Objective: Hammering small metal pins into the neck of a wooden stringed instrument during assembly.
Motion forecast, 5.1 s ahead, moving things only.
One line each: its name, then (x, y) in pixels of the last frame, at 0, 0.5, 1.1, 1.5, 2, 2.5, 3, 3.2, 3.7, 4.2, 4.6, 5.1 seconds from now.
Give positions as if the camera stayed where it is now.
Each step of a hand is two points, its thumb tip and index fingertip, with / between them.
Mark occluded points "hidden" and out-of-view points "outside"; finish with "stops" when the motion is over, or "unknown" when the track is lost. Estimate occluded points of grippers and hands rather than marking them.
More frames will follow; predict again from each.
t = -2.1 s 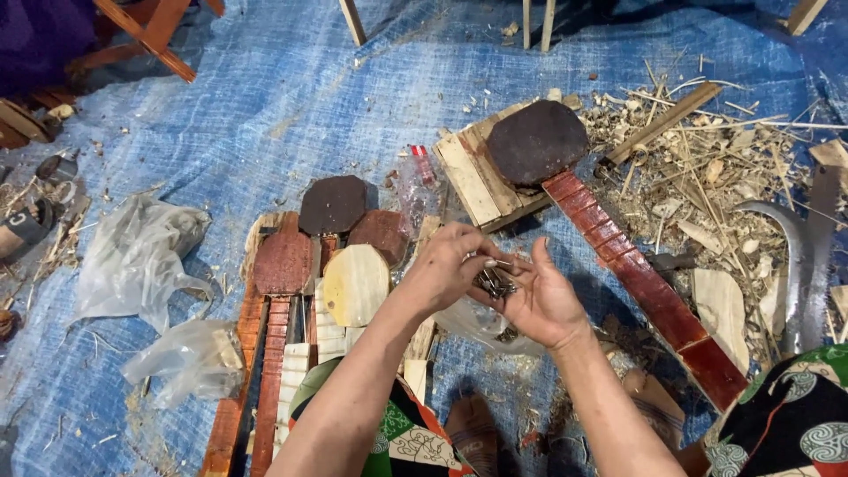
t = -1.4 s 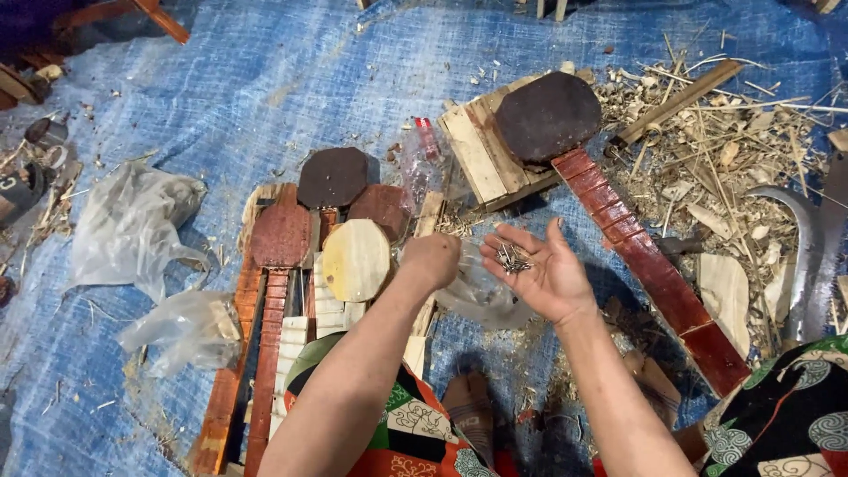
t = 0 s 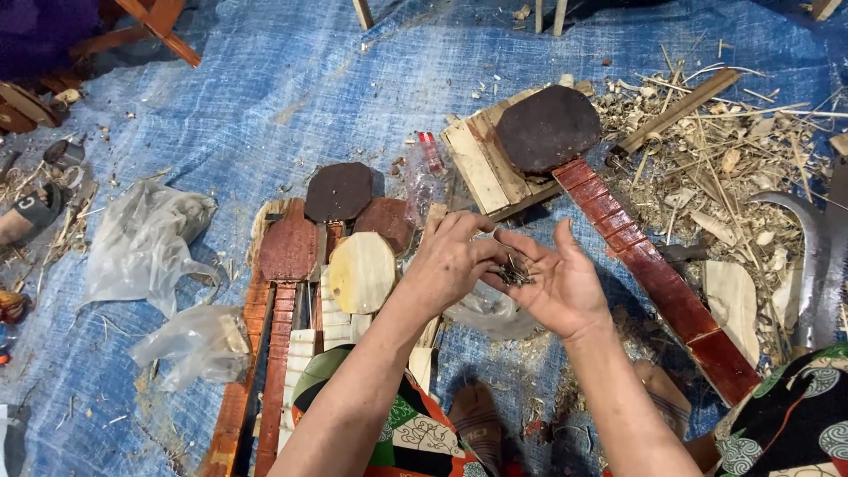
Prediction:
small clear plastic bag of nails: (485, 311) (485, 311) (485, 311) (485, 311) (485, 311) (454, 293) (462, 279) (456, 236) (409, 122) (419, 141) (428, 156) (437, 173)
small metal pin: hidden hidden hidden hidden hidden hidden hidden (377, 179) (367, 155) (420, 156) (485, 119) hidden
left hand: (492, 269)/(496, 263) (491, 264)/(495, 256) (492, 260)/(496, 252) (478, 249)/(487, 243) (473, 229)/(481, 223) (451, 217)/(459, 203) (382, 188)/(394, 171) (385, 180)/(395, 167) (363, 162)/(370, 145) (415, 164)/(400, 123) (489, 136)/(467, 92) (569, 131)/(547, 95)
right hand: (571, 222)/(508, 233) (556, 222)/(513, 231) (509, 255)/(506, 247) (499, 259)/(495, 260) (481, 284)/(480, 280) (485, 313)/(482, 263) (504, 286)/(491, 276) (508, 248)/(494, 238) (450, 140)/(445, 124) (417, 131)/(412, 119) (491, 110)/(488, 118) (765, 255)/(756, 237)

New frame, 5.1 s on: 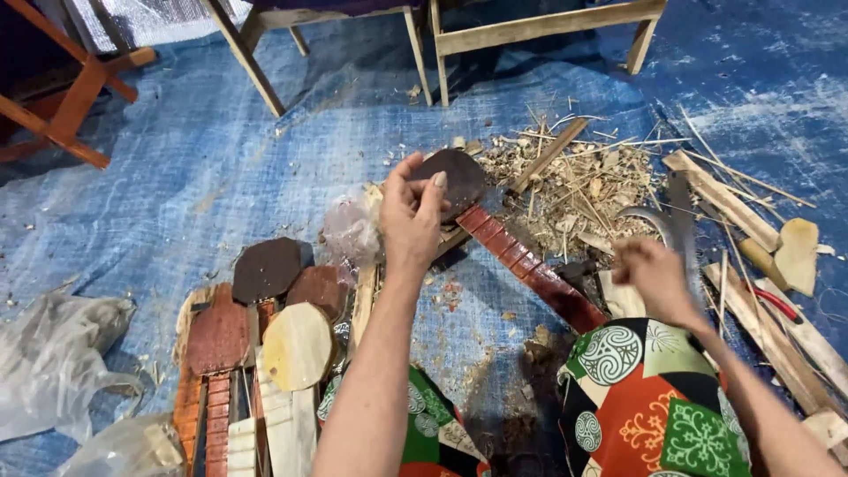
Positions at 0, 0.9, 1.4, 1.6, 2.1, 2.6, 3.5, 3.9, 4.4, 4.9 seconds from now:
red-necked wooden instrument with dark body: (505, 246) (510, 242) (391, 85) (314, 140) (201, 184) (190, 214) (204, 216) (248, 192) (330, 174) (350, 133)
left hand: (439, 177)/(419, 153) (441, 208)/(418, 186) (495, 193)/(435, 152) (438, 173)/(405, 171) (312, 199)/(290, 198) (281, 226)/(264, 221) (265, 209)/(266, 212) (313, 211)/(320, 208) (402, 204)/(384, 202) (454, 178)/(419, 171)
right hand: (621, 252)/(612, 239) (556, 299)/(578, 286) (494, 238)/(516, 188) (461, 257)/(472, 198) (521, 168)/(504, 155) (460, 297)/(470, 277) (450, 337)/(477, 297) (453, 347)/(459, 303) (464, 332)/(474, 278) (453, 263)/(487, 217)

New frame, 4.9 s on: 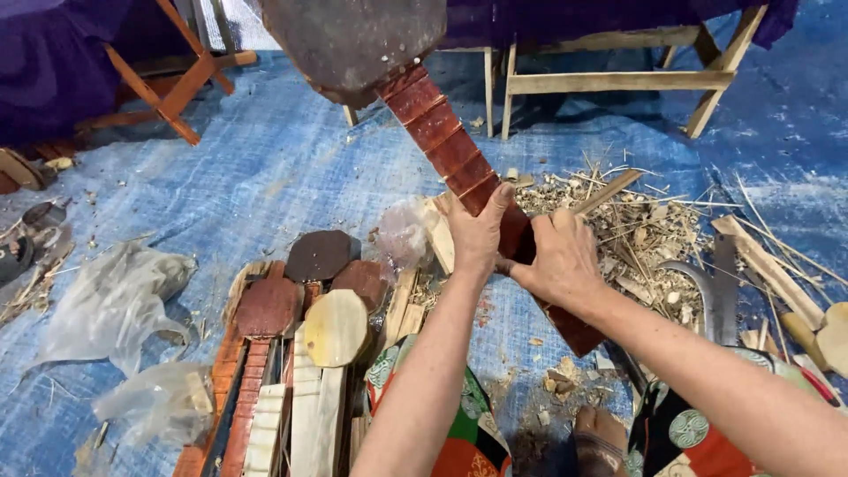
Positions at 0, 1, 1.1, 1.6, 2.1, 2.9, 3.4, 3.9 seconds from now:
red-necked wooden instrument with dark body: (440, 136) (525, 209) (525, 243) (533, 255) stops
left hand: (515, 189)/(485, 180) (590, 198)/(534, 183) (597, 199)/(556, 184) (611, 207)/(582, 179) (506, 187)/(517, 188) (460, 241)/(457, 225) (414, 277)/(418, 274) (410, 238)/(406, 228)
right hand: (498, 268)/(535, 233) (580, 311)/(594, 314) (585, 320)/(594, 322) (620, 252)/(606, 251) (498, 133)/(503, 117) (463, 239)/(460, 233) (513, 233)/(496, 219) (537, 278)/(514, 265)

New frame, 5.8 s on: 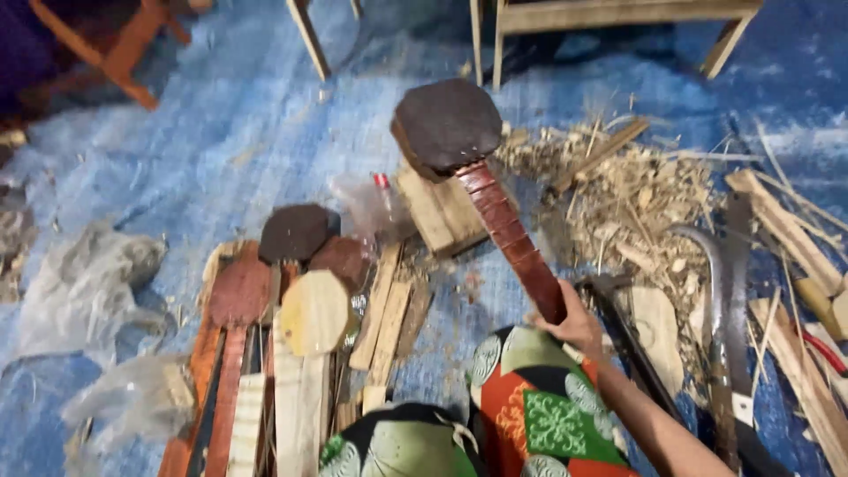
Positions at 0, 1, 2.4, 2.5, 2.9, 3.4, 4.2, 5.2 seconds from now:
red-necked wooden instrument with dark body: (493, 208) (246, 220) (209, 397) stops
pale wooden instrument with yellow body: (315, 397) (315, 397) (315, 397) (315, 397) (318, 390) (310, 389) (360, 327) (437, 210)
right hand: (531, 318)/(553, 270) (406, 270)/(422, 208) (521, 268)/(520, 243) (520, 271)/(521, 244) (516, 270)/(515, 247) (541, 275)/(538, 247) (525, 295)/(520, 268) (468, 196)/(480, 195)

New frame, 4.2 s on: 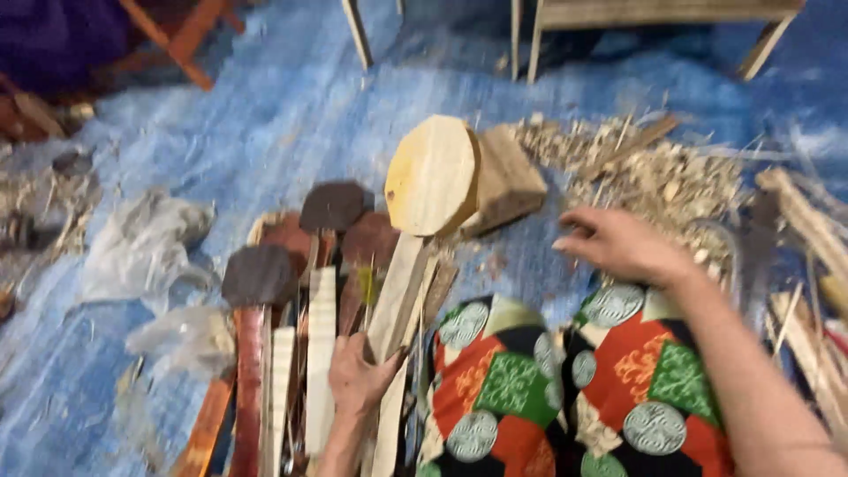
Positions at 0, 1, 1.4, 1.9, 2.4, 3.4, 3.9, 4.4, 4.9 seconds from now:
pale wooden instrument with yellow body: (401, 282) (490, 163) (576, 137) (601, 173) (567, 174) (479, 287) (474, 293) (470, 298) (470, 303)
left hand: (404, 352)/(372, 358) (436, 234)/(406, 193) (542, 202)/(501, 142) (508, 270)/(486, 216) (496, 262)/(464, 240) (455, 324)/(435, 303) (450, 333)/(429, 305) (447, 312)/(426, 303) (471, 313)/(469, 308)
right hand: (561, 243)/(556, 224) (528, 139)/(529, 150) (661, 48)/(658, 89) (583, 183)/(591, 155) (552, 183)/(542, 168) (492, 277)/(499, 282) (481, 278)/(498, 290) (472, 313)/(474, 314) (485, 320)/(478, 310)

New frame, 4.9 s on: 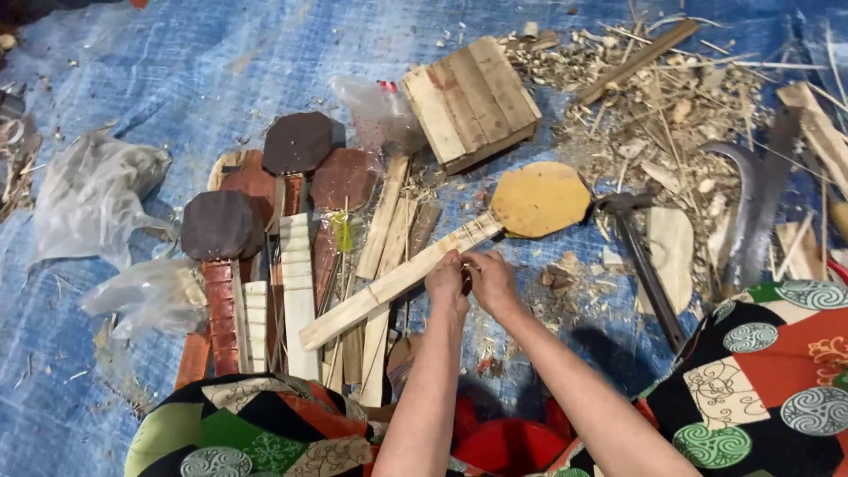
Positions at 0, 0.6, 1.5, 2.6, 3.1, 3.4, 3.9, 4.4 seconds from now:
pale wooden instrument with yellow body: (448, 249) (448, 249) (466, 234) (458, 242) (457, 243) (457, 242) stops
small metal pin: hidden (502, 241) (515, 200) (502, 203) stops
left hand: (454, 258)/(453, 252) (496, 238)/(497, 233) (482, 217)/(480, 202) (493, 206)/(491, 196) stops
right hand: (468, 268)/(460, 259) (514, 250)/(508, 245) (522, 201)/(524, 200) (509, 202)/(510, 200) stops

